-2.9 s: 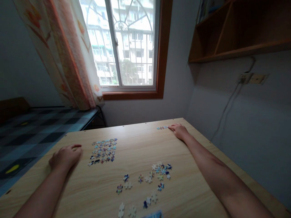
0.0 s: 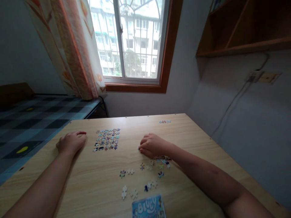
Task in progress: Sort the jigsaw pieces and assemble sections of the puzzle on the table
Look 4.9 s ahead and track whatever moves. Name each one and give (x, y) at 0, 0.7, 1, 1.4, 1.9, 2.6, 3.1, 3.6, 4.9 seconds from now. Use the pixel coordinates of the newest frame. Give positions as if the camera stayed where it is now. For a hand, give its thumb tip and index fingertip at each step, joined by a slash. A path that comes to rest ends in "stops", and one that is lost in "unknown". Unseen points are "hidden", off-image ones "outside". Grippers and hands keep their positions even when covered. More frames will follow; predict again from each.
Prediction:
navy and white jigsaw piece: (140, 149) (162, 125) stops
purple multicolored jigsaw piece: (122, 174) (122, 174) (122, 174) (122, 174) (122, 174) (122, 174) (125, 169) (164, 130) (164, 125)
right hand: (141, 151)/(143, 152) (163, 127)/(162, 128) (163, 126)/(161, 126) (163, 126)/(161, 125) (164, 125)/(161, 124) (156, 128)/(152, 127) (127, 176)/(126, 171) (165, 130)/(164, 132) (165, 125)/(164, 126)

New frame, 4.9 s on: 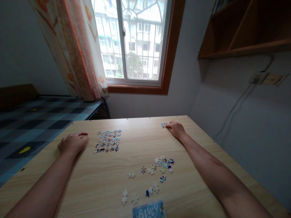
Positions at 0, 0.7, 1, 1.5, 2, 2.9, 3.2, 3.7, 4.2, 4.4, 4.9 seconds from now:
cream-backed jigsaw piece: (131, 175) (131, 175) (131, 176) (138, 154) (173, 129) (174, 134) stops
cream-backed jigsaw piece: (157, 160) (157, 160) hidden hidden hidden (156, 159) (155, 158) (172, 126) (170, 127) stops
right hand: (167, 127)/(166, 128) (154, 137)/(153, 139) (131, 181)/(131, 177) (138, 156)/(138, 155) (174, 129)/(172, 130) (159, 161)/(155, 159) (158, 161)/(157, 158) (173, 128)/(172, 128) (172, 128)/(170, 128) (171, 127)/(169, 126) (170, 126)/(169, 126)

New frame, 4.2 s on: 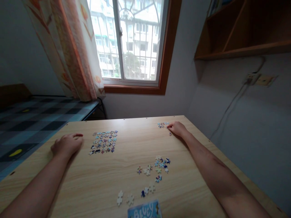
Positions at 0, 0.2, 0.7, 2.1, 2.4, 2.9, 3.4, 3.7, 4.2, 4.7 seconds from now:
cream-backed jigsaw piece: (170, 134) (170, 134) (170, 134) (169, 127) stops
pale jigsaw piece: (158, 159) (158, 159) (158, 159) (158, 159) (158, 159) (158, 159) (158, 159) (158, 159) (158, 159) (157, 153)
right hand: (169, 128)/(167, 128) (168, 127)/(166, 127) (167, 127)/(165, 126) (170, 128)/(169, 127) (169, 127)/(168, 127) (169, 126)/(168, 126) (169, 126)/(168, 125) (169, 126)/(168, 126) (160, 145)/(159, 143) (159, 154)/(158, 153)

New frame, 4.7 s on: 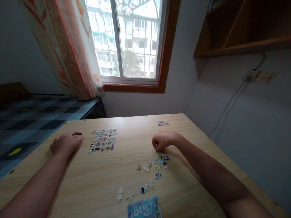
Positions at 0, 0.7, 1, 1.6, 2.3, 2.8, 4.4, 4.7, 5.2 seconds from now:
pale jigsaw piece: (156, 150) (159, 148) (172, 126) (174, 126) (170, 124) (170, 124) (170, 125) (170, 125) hidden
dark blue jigsaw piece: (166, 158) (166, 158) (166, 158) (166, 158) (166, 158) (166, 158) (167, 156) (167, 148) (163, 128)
right hand: (159, 152)/(157, 151) (163, 150)/(159, 150) (175, 129)/(172, 129) (175, 126)/(174, 126) (171, 124)/(169, 124) (170, 124)/(168, 124) (167, 156)/(167, 155) (167, 148)/(166, 148) (164, 128)/(162, 127)

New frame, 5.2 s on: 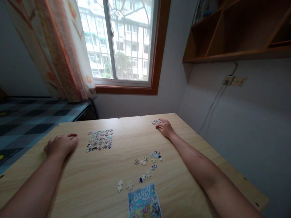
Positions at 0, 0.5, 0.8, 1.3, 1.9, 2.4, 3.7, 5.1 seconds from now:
pale blue patterned jigsaw piece: (153, 154) (153, 154) (153, 154) (153, 154) (153, 154) (153, 154) (160, 128) (159, 127)

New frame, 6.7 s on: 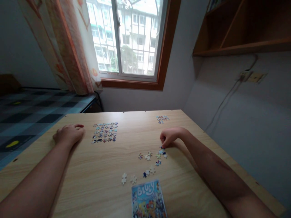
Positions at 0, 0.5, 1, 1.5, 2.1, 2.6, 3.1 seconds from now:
navy patterned jigsaw piece: (161, 147) (167, 128) (167, 124) (165, 122) (165, 122) (166, 122) (168, 123)
left hand: (83, 130)/(81, 127) (83, 130)/(81, 127) (83, 130)/(81, 127) (83, 130)/(81, 127) (85, 131)/(81, 127) (85, 114)/(84, 111) (141, 151)/(140, 154)
right hand: (164, 149)/(166, 146) (168, 129)/(170, 130) (169, 124)/(166, 124) (167, 124)/(164, 122) (167, 123)/(164, 121) (169, 123)/(164, 121) (165, 146)/(161, 147)

